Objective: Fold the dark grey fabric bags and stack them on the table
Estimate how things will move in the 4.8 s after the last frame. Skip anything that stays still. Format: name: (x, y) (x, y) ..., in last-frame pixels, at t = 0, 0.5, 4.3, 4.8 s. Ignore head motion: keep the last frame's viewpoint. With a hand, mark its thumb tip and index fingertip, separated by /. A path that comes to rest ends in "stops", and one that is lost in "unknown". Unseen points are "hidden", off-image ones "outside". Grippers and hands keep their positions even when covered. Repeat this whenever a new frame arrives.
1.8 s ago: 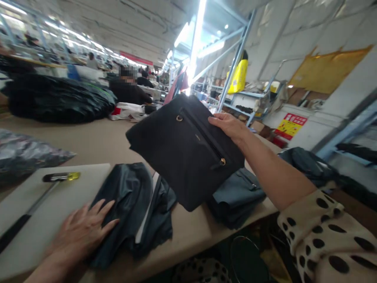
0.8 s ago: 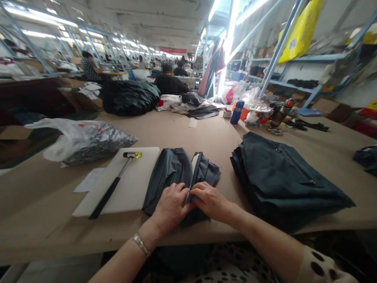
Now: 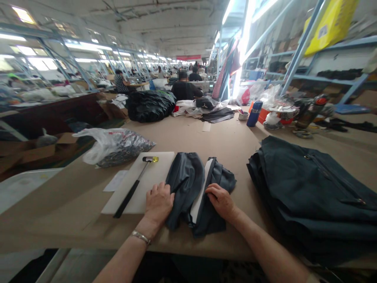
dark grey zippered fabric bag: (185, 185) (184, 185) (168, 259) (149, 237)
left hand: (171, 192)/(168, 190) (168, 188)/(170, 190) (145, 200)/(145, 205) unknown
right hand: (209, 193)/(204, 194) (209, 194)/(205, 196) (165, 261)/(157, 278) (162, 190)/(172, 195)

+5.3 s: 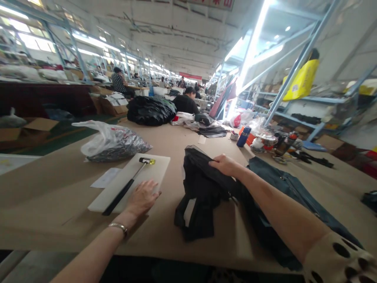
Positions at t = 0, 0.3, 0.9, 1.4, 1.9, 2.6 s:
dark grey zippered fabric bag: (209, 179) (210, 179) (268, 170) (292, 200) stops
dark grey zippered fabric bag: (196, 216) (196, 216) (196, 216) (196, 216) (207, 196) (206, 193)
left hand: (160, 191)/(159, 186) (166, 184)/(165, 179) unknown
right hand: (209, 165)/(217, 169) (219, 164)/(225, 173) (303, 138)/(298, 138) (324, 186)/(323, 181) (204, 208)/(199, 207) (208, 175)/(197, 171)

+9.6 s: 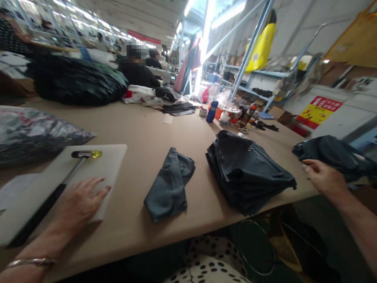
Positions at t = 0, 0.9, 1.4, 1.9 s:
dark grey zippered fabric bag: (170, 185) (139, 176) (143, 186) (146, 206)
left hand: (109, 185)/(106, 184) (121, 182)/(128, 179) (125, 194)/(124, 191) (120, 201)/(130, 192)
right hand: (302, 165)/(303, 164) (182, 191)/(176, 187) (161, 159)/(154, 157) (144, 173)/(139, 172)

